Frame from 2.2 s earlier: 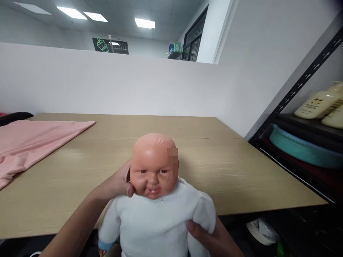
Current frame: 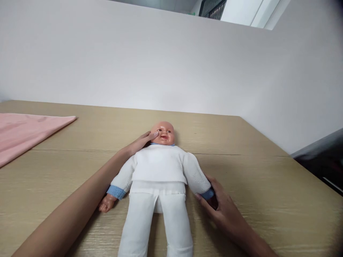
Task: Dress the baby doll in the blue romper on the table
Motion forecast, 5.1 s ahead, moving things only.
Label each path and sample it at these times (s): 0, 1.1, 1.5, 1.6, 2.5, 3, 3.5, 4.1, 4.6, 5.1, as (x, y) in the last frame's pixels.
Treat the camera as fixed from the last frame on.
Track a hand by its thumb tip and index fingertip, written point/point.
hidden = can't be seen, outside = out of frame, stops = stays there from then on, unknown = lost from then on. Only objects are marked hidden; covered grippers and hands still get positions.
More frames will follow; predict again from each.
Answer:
left hand: (158, 132)/(161, 134) outside unknown
right hand: (198, 193)/(199, 175) (220, 193)/(215, 181) unknown

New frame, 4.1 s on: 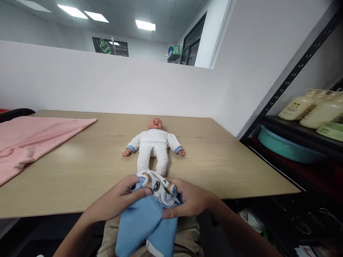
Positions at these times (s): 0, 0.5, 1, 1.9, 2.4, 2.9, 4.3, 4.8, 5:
blue romper with elephant face: (150, 214) (151, 228) (146, 229) (152, 203) (151, 199) (152, 195) (158, 180) stops
left hand: (151, 188)/(155, 184) (142, 234)/(153, 221) unknown
right hand: (163, 221)/(156, 201) (161, 247)/(146, 220) (155, 220)/(143, 208) (146, 213)/(143, 187) (153, 189)/(150, 174) (154, 184)/(147, 174) (162, 166)/(160, 164) (171, 177)/(161, 165) (175, 175)/(166, 169)

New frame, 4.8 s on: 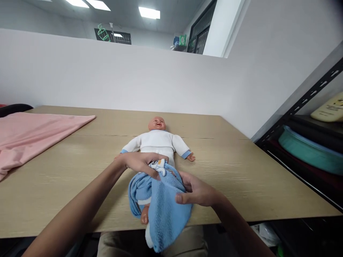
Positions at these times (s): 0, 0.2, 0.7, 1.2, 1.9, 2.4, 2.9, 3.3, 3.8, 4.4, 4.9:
blue romper with elephant face: (162, 200) (162, 200) (162, 195) (162, 194) (165, 197) (171, 202) (172, 204) (171, 202) (167, 193) (167, 182) (172, 179)
left hand: (161, 184)/(161, 174) (150, 199)/(158, 187) (162, 186)/(169, 179) (162, 185)/(166, 186) (174, 187)/(170, 183) (169, 190)/(175, 176) (171, 193)/(173, 178) (171, 191)/(175, 176) (166, 188)/(176, 170) (173, 178)/(171, 178) (176, 181)/(171, 172)
right hand: (177, 204)/(163, 182) (183, 200)/(170, 186) (172, 212)/(164, 180) (177, 197)/(166, 195) (178, 188)/(178, 178) (186, 199)/(185, 185) (190, 206)/(188, 187) (184, 200)/(185, 187) (184, 195)/(187, 181) (185, 184)/(185, 181) (185, 162)/(184, 169)

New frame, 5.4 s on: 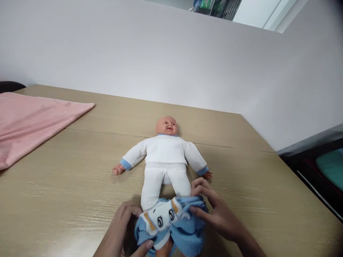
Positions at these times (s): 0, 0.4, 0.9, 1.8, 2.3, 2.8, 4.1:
baby doll in white clothes: (166, 163) (166, 163) (167, 163) (164, 164) (165, 161) (165, 162) (168, 157)
blue romper with elephant face: (170, 225) (171, 219) (170, 196) (163, 191) (162, 186) (164, 186) (167, 178)
left hand: (147, 236)/(145, 220) (147, 215)/(150, 210) (154, 176)/(150, 175) (143, 173)/(146, 166) (147, 158)/(145, 161) (146, 162)/(148, 161) (154, 150)/(152, 152)
right hand: (191, 207)/(193, 204) (185, 201)/(185, 200) (184, 167)/(181, 168) (191, 176)/(181, 175) (184, 162)/(186, 164) unknown

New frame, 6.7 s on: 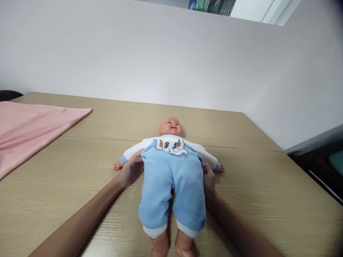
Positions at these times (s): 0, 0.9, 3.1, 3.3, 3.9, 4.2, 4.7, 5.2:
baby doll in white clothes: (172, 158) (166, 157) (163, 160) (164, 160) (167, 161) (170, 160) (172, 161) (171, 162)
blue romper with elephant face: (173, 180) (167, 182) (164, 184) (165, 184) (169, 185) (172, 183) (173, 185) (172, 186)
left hand: (145, 158)/(148, 154) (142, 148)/(141, 147) (149, 135)/(147, 136) (150, 136)/(149, 137) (155, 134)/(155, 137) (155, 135)/(156, 139) (150, 156)/(152, 146) (168, 142)/(168, 139)
right hand: (198, 163)/(200, 169) (141, 138)/(134, 137) (150, 138)/(154, 138) (158, 136)/(160, 137) (161, 138)/(163, 140) (167, 140)/(168, 139) (179, 143)/(181, 144) (205, 163)/(208, 147)

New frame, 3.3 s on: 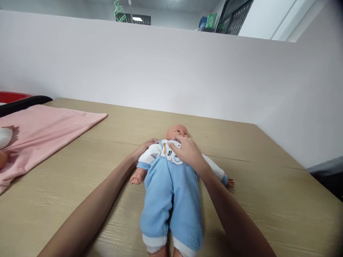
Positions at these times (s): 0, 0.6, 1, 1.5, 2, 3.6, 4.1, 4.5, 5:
baby doll in white clothes: (173, 168) (175, 169) (178, 168) (180, 170) (179, 171) (181, 175) stops
blue romper with elephant face: (172, 193) (176, 195) (180, 193) (181, 195) (181, 196) (182, 200) stops
left hand: (160, 143)/(158, 144) (164, 141)/(164, 144) (165, 142)/(165, 146) (158, 163)/(161, 153) (178, 150)/(177, 147) (206, 155)/(205, 154) (196, 147)/(199, 147) (193, 148)/(199, 148) (190, 151)/(197, 150)
right hand: (168, 144)/(169, 144) (170, 146)/(172, 148) (177, 147)/(177, 147) (188, 152)/(190, 153) (215, 176)/(218, 159) (211, 159)/(211, 164) unknown

